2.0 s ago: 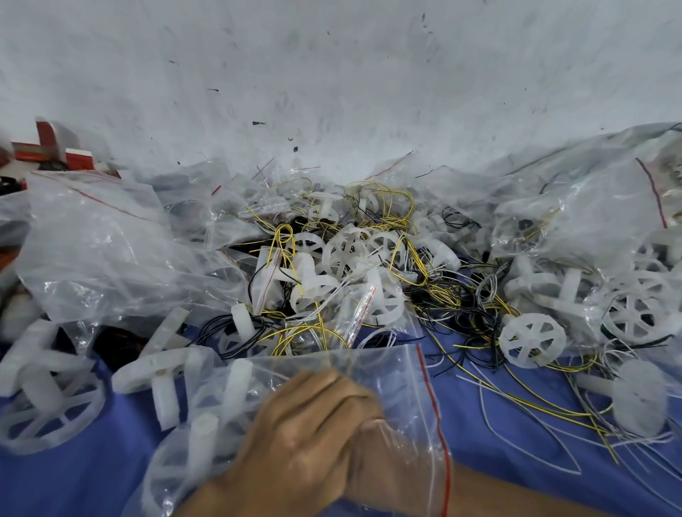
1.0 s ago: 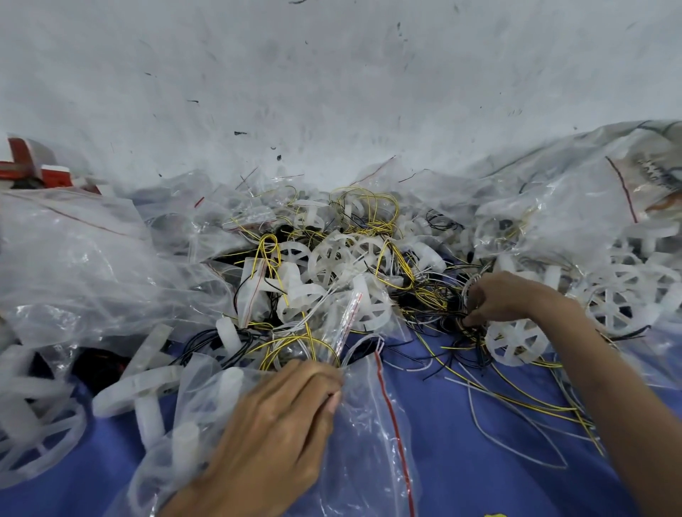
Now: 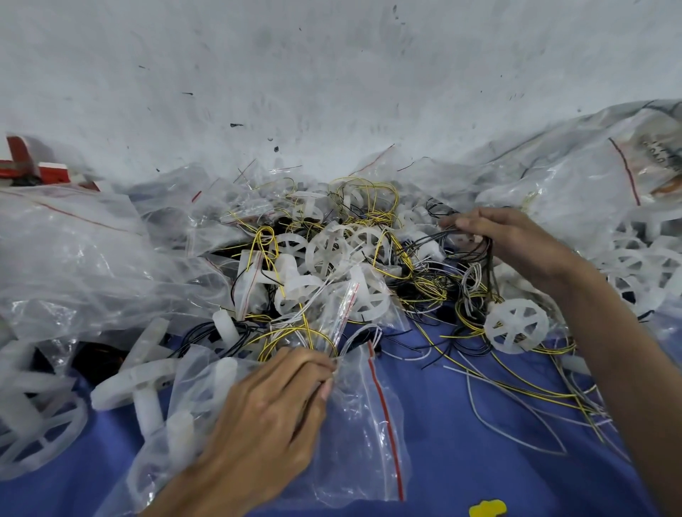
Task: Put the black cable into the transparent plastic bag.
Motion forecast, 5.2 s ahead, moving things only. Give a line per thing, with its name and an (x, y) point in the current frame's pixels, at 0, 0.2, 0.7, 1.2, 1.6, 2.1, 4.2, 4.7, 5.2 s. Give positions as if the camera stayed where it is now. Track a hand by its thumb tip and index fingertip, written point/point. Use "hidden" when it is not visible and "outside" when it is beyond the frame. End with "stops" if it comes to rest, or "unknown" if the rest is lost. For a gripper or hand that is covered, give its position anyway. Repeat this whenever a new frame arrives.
coiled black cable: (466, 250) (477, 240) (467, 230) (431, 242) (438, 237) (422, 240) hidden hidden hidden
right hand: (451, 224)/(441, 232) (464, 219)/(472, 230) (469, 198)/(450, 217) (433, 213)/(407, 232) (431, 216)/(406, 239) (413, 222)/(376, 232) unknown

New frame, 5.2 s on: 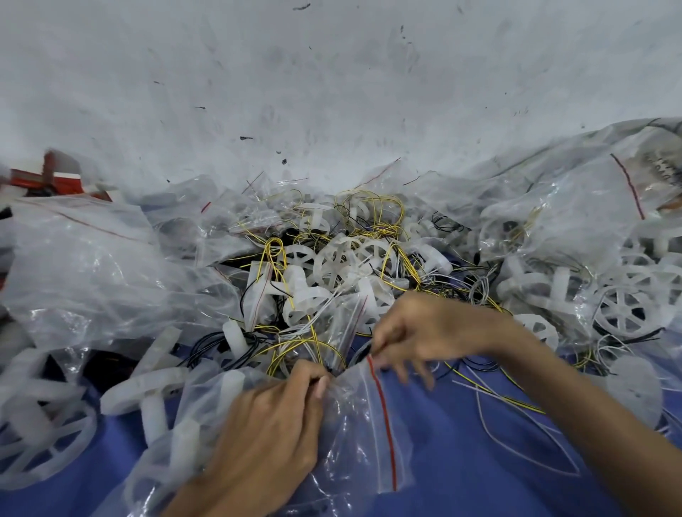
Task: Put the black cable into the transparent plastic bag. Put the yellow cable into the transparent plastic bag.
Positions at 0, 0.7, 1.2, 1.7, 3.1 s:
clear zip bag with red seal and parts: hidden (275, 443) (277, 443) (278, 445) (286, 416)
coiled yellow cable: (432, 288) (437, 298) (450, 261) (471, 212) (440, 237)

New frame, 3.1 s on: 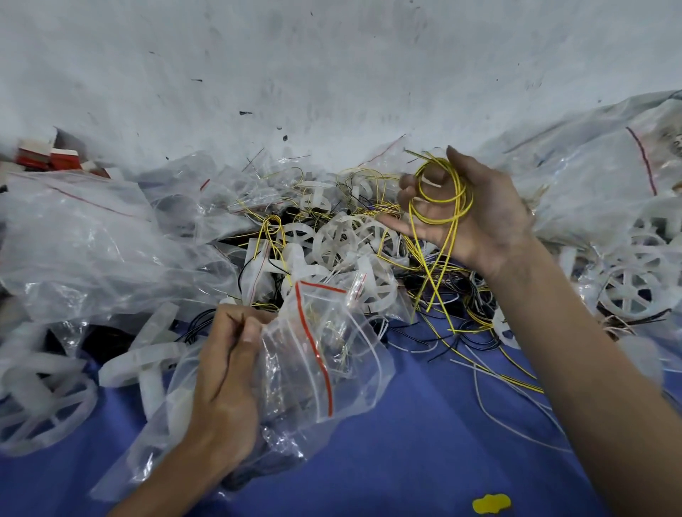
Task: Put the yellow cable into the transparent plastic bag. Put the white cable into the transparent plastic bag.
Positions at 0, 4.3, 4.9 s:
clear zip bag with red seal and parts: (279, 389) hidden (247, 420)
coiled black cable: (261, 464) hidden (276, 482)
coiled yellow cable: (439, 208) hidden (209, 390)
folded white cable: (313, 290) (313, 290) (326, 267)

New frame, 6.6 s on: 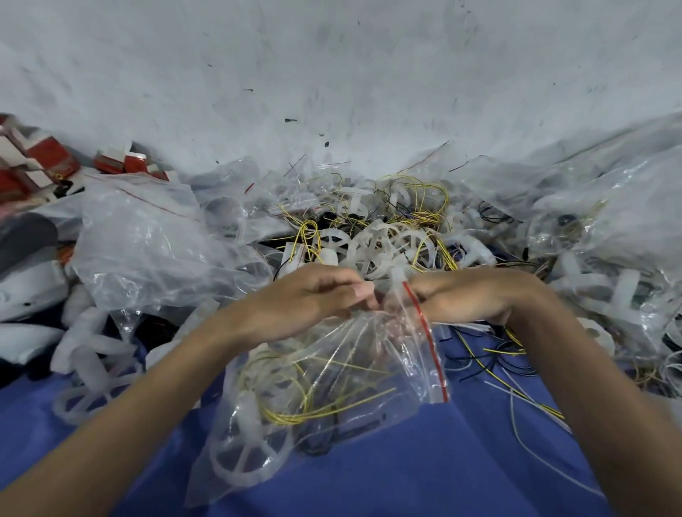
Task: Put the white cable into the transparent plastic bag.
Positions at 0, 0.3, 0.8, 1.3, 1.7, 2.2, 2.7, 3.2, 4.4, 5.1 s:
clear zip bag with red seal and parts: (318, 384) (318, 386) (317, 387) (323, 387) (319, 385) (312, 394) (314, 387) (311, 397) (311, 439) (316, 426)
coiled black cable: (325, 432) (332, 431) (331, 434) (340, 428) (334, 427) (335, 432) (331, 432) (328, 444) hidden (317, 492)
coiled yellow cable: (293, 394) (299, 397) (294, 397) (297, 403) (304, 406) (291, 404) (293, 402) (295, 408) (290, 456) (295, 437)
folded white cable: (382, 325) (364, 341) (337, 381) (323, 401) (290, 406) (305, 418) (297, 416) (304, 422) (276, 460) (286, 455)
looped white cable: hidden hidden hidden hidden hidden hidden hidden hidden (434, 321) (447, 358)
left hand: (370, 285)/(377, 307) (362, 282)/(373, 291) (342, 272)/(361, 302) (344, 283)/(336, 306) (312, 297)/(310, 312) (317, 309)/(317, 321) (295, 288)/(306, 326) (320, 337)/(314, 358) (317, 413)/(321, 396) (331, 342)/(322, 361)
right hand: (389, 322)/(391, 341) (390, 321)/(371, 326) (385, 345)/(391, 356) (378, 327)/(381, 326) (390, 339)/(385, 352) (380, 334)/(381, 332) (388, 336)/(381, 355) (407, 294)/(402, 295) (430, 320)/(448, 311) (419, 327)/(391, 305)

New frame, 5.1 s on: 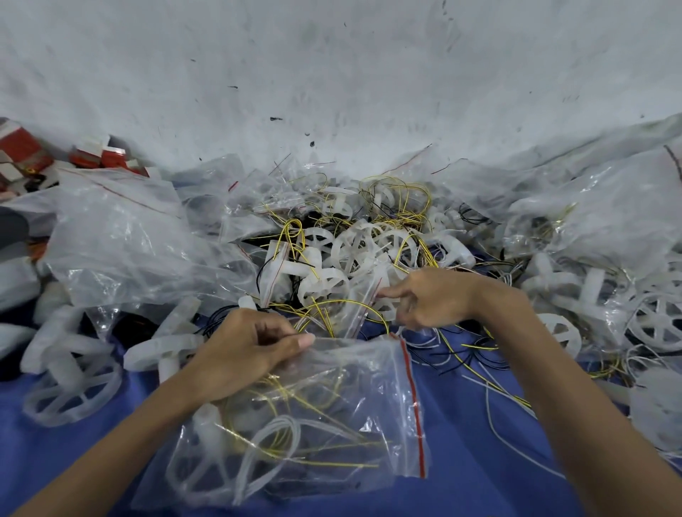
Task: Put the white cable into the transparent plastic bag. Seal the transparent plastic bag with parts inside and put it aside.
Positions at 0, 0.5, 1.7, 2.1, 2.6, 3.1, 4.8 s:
clear zip bag with red seal and parts: (298, 421) (296, 398) (304, 394) stops
coiled black cable: (298, 485) (314, 448) stops
coiled yellow cable: (277, 432) (275, 411) stops
folded white cable: (269, 453) (287, 427) stops
small bag with white plastic wheel: (373, 290) (373, 290) (415, 282) (436, 286) (429, 285) stops
small black part: hidden hidden hidden hidden hidden (367, 266) (384, 243)
left hand: (313, 338)/(305, 357) (295, 307)/(286, 342) (296, 312)/(282, 343) (296, 312)/(281, 344) (297, 315)/(285, 345) stops
right hand: (400, 323)/(373, 303) (400, 352)/(397, 376) (409, 295)/(409, 267) (433, 290)/(435, 275) (378, 285)/(388, 295) (373, 280)/(368, 272) (370, 258)/(370, 243)

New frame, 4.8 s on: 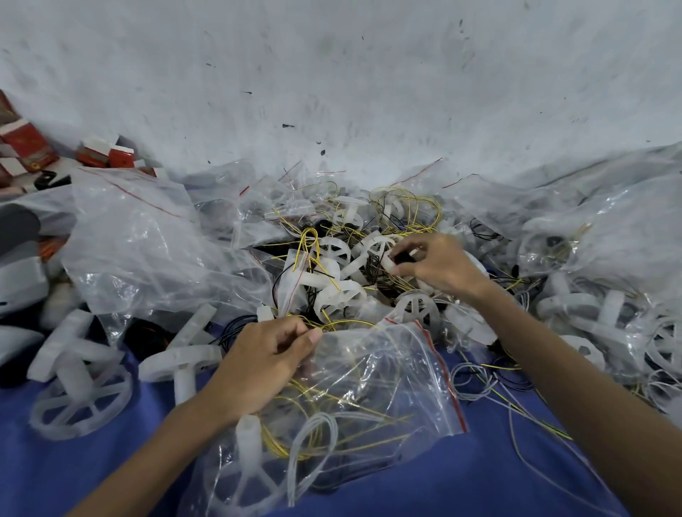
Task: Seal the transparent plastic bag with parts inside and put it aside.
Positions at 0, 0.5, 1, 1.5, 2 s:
clear zip bag with red seal and parts: (330, 410) (322, 409) (327, 377) (349, 336) (379, 292)
coiled black cable: (339, 473) (335, 470) (343, 437) hidden hidden
coiled yellow cable: (298, 429) (295, 426) (305, 405) (323, 363) (370, 365)
folded white cable: (312, 450) (312, 448) (318, 418) (357, 330) (384, 334)
left hand: (319, 330)/(309, 360) (309, 317)/(296, 348) (284, 290)/(288, 318) (289, 280)/(308, 282) (309, 377)/(329, 394)

